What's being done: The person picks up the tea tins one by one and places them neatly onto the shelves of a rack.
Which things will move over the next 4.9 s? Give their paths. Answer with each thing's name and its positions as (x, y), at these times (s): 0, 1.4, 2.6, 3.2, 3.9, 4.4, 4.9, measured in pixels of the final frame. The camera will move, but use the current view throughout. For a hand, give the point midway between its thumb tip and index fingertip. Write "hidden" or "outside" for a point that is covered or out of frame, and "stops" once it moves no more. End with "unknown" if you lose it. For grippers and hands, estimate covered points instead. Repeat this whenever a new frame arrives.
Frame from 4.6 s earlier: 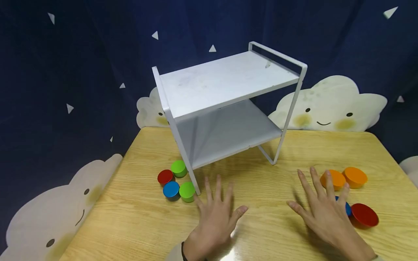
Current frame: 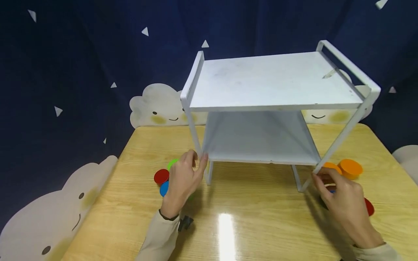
large red tea tin: (368, 207) (358, 204) (347, 195) (334, 192) (315, 188) (305, 186) (283, 173)
right hand: (318, 176) (359, 200) (347, 191) (333, 188) (314, 186) (304, 183) (283, 170)

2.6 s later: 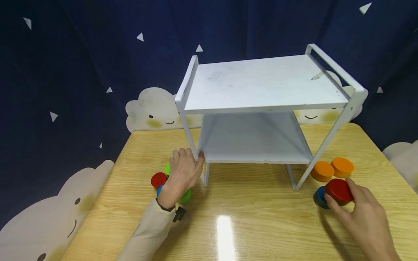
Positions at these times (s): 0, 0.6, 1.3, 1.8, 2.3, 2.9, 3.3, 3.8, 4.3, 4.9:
large red tea tin: (338, 192) (326, 190) (307, 186) (298, 184) (276, 172) (245, 155) (226, 150) (216, 148) stops
right hand: (339, 188) (325, 186) (306, 184) (297, 182) (276, 169) (244, 152) (225, 147) (216, 146) (221, 148) (299, 182)

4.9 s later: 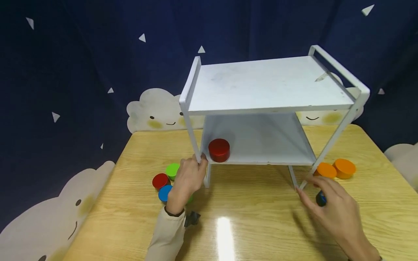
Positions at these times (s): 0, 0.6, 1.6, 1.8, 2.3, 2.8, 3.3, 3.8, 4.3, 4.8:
large blue tea tin: (323, 199) (329, 200) (322, 196) (314, 195) (288, 182) (262, 162) (249, 153) (242, 150) stops
right hand: (302, 184) (331, 198) (322, 194) (313, 193) (284, 178) (261, 157) (248, 151) (241, 149) (276, 164) (336, 194)

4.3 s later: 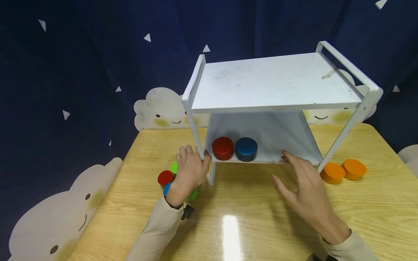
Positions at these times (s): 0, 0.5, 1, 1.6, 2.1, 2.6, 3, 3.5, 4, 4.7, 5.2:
orange tea tin: (332, 173) (332, 173) (332, 173) (332, 173) (336, 175) (342, 181) (326, 191) (294, 175) (281, 152) (274, 149) (273, 148)
right hand: (280, 163) (344, 195) (347, 184) (332, 174) (336, 173) (344, 181) (326, 191) (296, 174) (280, 152) (276, 147) (299, 162)

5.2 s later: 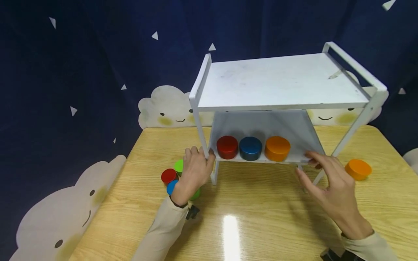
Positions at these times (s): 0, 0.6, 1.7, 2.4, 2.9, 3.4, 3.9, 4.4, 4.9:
orange tea tin: (358, 170) (358, 170) (355, 167) (354, 165) (355, 172) (342, 177) (315, 164) (305, 151) (304, 150)
right hand: (304, 162) (333, 185) (357, 161) (356, 160) (354, 169) (340, 176) (314, 162) (304, 150) (306, 150)

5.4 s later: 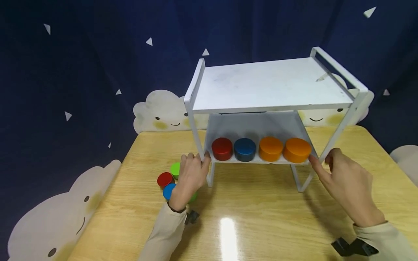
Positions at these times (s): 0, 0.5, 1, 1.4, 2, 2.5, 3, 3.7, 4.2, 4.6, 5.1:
small blue tea tin: (169, 192) (169, 192) (169, 192) (169, 192) (171, 191) (170, 190) (168, 176) (163, 130) (180, 107) (201, 94) (205, 92)
left hand: (206, 162) (206, 162) (196, 169) (178, 188) (174, 193) (173, 190) (171, 176) (166, 130) (185, 105) (206, 93) (209, 90)

